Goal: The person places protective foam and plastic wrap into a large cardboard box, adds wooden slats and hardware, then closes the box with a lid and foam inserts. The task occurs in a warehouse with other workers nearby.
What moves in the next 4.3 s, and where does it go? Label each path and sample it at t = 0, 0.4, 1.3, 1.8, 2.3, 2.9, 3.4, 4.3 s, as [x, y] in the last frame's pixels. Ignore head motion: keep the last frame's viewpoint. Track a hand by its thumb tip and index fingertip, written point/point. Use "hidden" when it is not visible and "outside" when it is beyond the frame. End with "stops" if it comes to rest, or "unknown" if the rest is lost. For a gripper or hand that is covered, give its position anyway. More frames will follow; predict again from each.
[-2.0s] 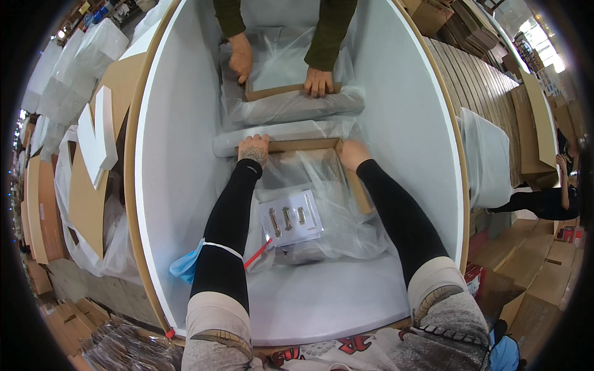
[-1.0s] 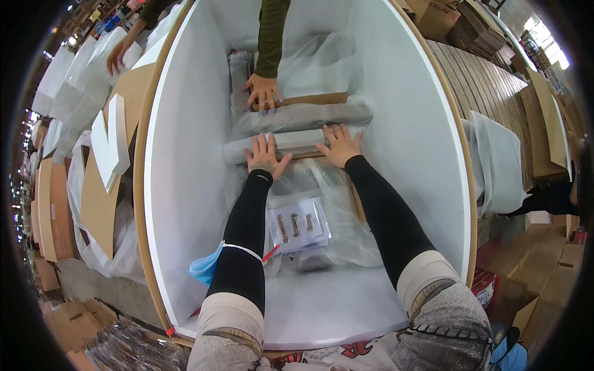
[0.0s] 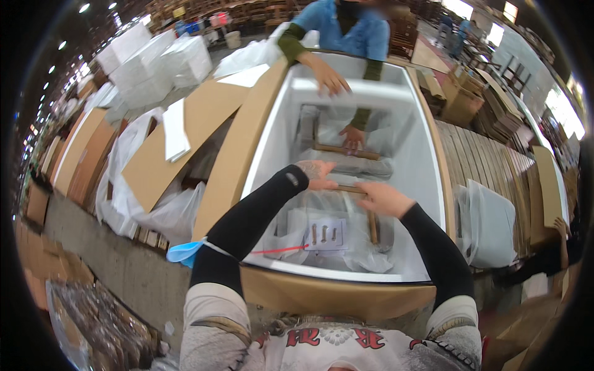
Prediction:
long white foam strip: [179, 127] [179, 127] [186, 129] [176, 119] [327, 137] [337, 116] [292, 137] [283, 153]
long white foam strip: [170, 135] [170, 135] [170, 133] [177, 117] [374, 173] [383, 137] [394, 140] [392, 162]
left hand: [335, 186]/[334, 163] [232, 223]/[222, 207] [197, 148]/[172, 144] [176, 150]/[178, 149] [283, 307]/[266, 246] [363, 263]/[353, 164] [304, 158]/[301, 137] [284, 184]/[283, 159]
right hand: [361, 205]/[356, 184] [365, 299]/[361, 267] [390, 274]/[391, 270] [376, 268]/[380, 261] [333, 296]/[381, 181] [336, 236]/[378, 161] [388, 170]/[396, 148] [388, 185]/[394, 169]

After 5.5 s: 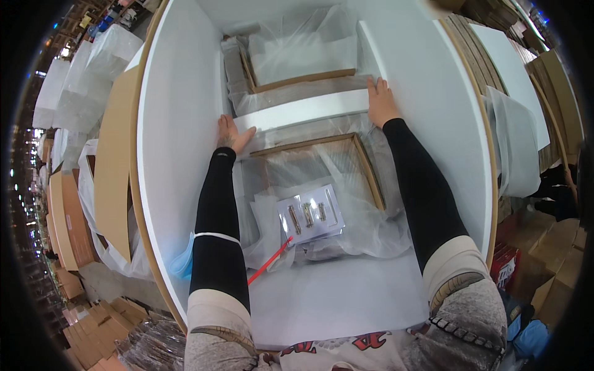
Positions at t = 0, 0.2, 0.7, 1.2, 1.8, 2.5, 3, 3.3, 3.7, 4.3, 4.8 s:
long white foam strip: [226, 109] [224, 105] [227, 93] [227, 93] hidden hidden hidden hidden hidden hidden hidden
long white foam strip: [378, 79] [376, 72] [380, 96] [380, 96] hidden hidden hidden hidden hidden hidden hidden
left hand: [254, 129]/[225, 115] [259, 125]/[229, 113] [154, 152]/[140, 118] [142, 282]/[143, 275] [227, 319]/[188, 301] [224, 309]/[185, 299] [221, 308]/[184, 299] [216, 314]/[179, 301] [136, 187]/[112, 165] [142, 145]/[125, 121] [141, 140]/[125, 124]
right hand: [374, 99]/[371, 78] [376, 93]/[371, 76] [318, 67]/[309, 61] [288, 341]/[266, 321] [267, 336]/[249, 333] [269, 346]/[258, 341] [269, 345]/[255, 339] [269, 346]/[258, 339] [272, 333]/[266, 326] [256, 329]/[246, 304] [257, 322]/[253, 305]

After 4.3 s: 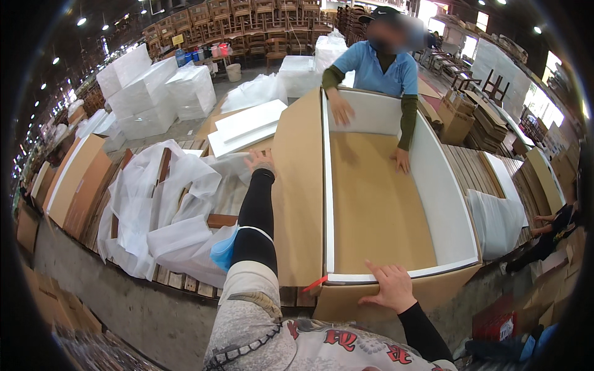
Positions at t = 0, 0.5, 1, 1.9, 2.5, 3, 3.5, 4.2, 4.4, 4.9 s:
rectangular white foam panel: [248, 126] [248, 126] [248, 126] [372, 147] [335, 204] [335, 215] [373, 207] [391, 260] [395, 268] [397, 271]
left hand: [271, 172]/[265, 149] [269, 169]/[260, 151] [271, 156]/[249, 147] [369, 161]/[347, 156] [349, 209]/[322, 204] [336, 225]/[315, 224] [389, 246]/[374, 249] [373, 269]/[367, 259] [370, 276]/[364, 267] [366, 267]/[354, 270]
right hand: [360, 301]/[370, 265] [361, 297]/[372, 268] [362, 298]/[374, 269] [426, 165]/[421, 164] [396, 199]/[401, 199] [369, 214]/[372, 221] [407, 206]/[405, 192] [428, 254]/[417, 244] [429, 264]/[419, 264] [430, 266]/[419, 270]

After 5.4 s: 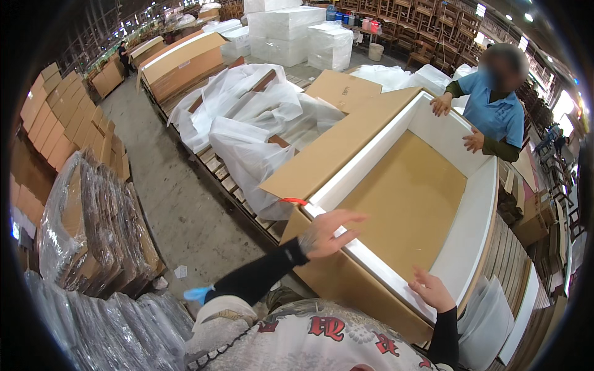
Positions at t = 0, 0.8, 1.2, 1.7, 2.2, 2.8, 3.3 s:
translucent white foam wrap sheet: [251, 162] [251, 162] [251, 162] [251, 162] [250, 150] [246, 144] [242, 140]
left hand: [355, 233]/[358, 222] [211, 258]/[213, 259] [225, 213]/[226, 211] [234, 158]/[236, 168] [243, 162]/[246, 166] [235, 148]/[235, 147] [229, 130]/[228, 128]
right hand: [410, 286]/[416, 268] [338, 230]/[357, 221] [326, 172]/[348, 159] [280, 160]/[286, 137] [263, 133]/[271, 125] [267, 163]/[290, 171] [264, 171]/[269, 173]

